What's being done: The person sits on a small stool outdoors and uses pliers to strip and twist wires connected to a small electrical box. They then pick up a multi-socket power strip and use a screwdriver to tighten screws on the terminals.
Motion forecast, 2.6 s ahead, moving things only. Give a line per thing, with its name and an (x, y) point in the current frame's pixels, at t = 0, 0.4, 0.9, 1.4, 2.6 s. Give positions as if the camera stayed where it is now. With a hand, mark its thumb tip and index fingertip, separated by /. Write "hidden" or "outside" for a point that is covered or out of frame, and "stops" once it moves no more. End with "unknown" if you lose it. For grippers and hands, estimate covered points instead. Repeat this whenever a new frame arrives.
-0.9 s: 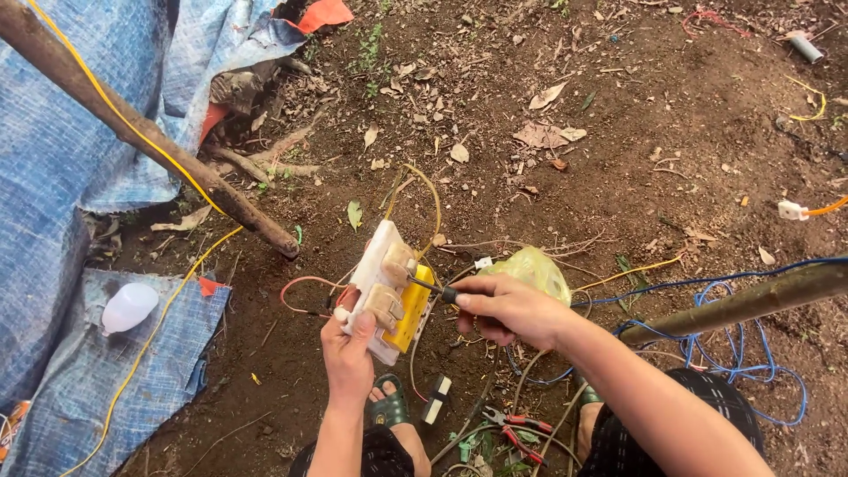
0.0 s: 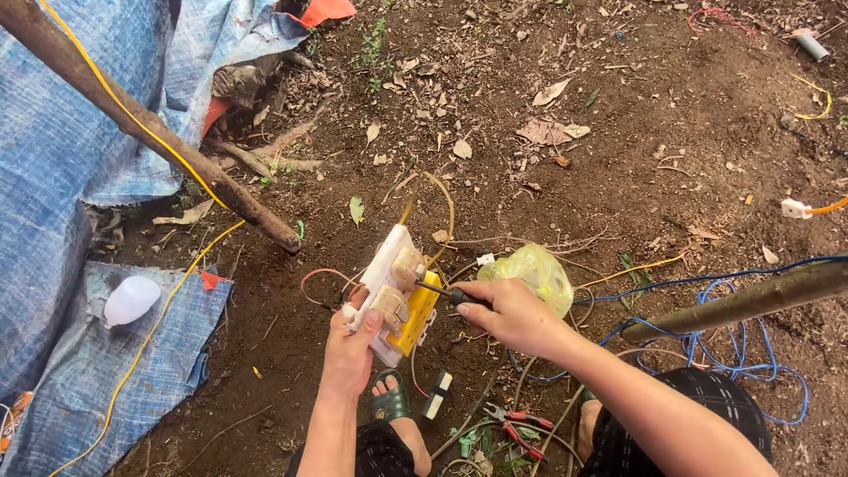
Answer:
right hand: (466, 310)/(451, 301) (459, 293)/(452, 277) (474, 300)/(472, 273) (467, 321)/(448, 292) (455, 308)/(458, 318)

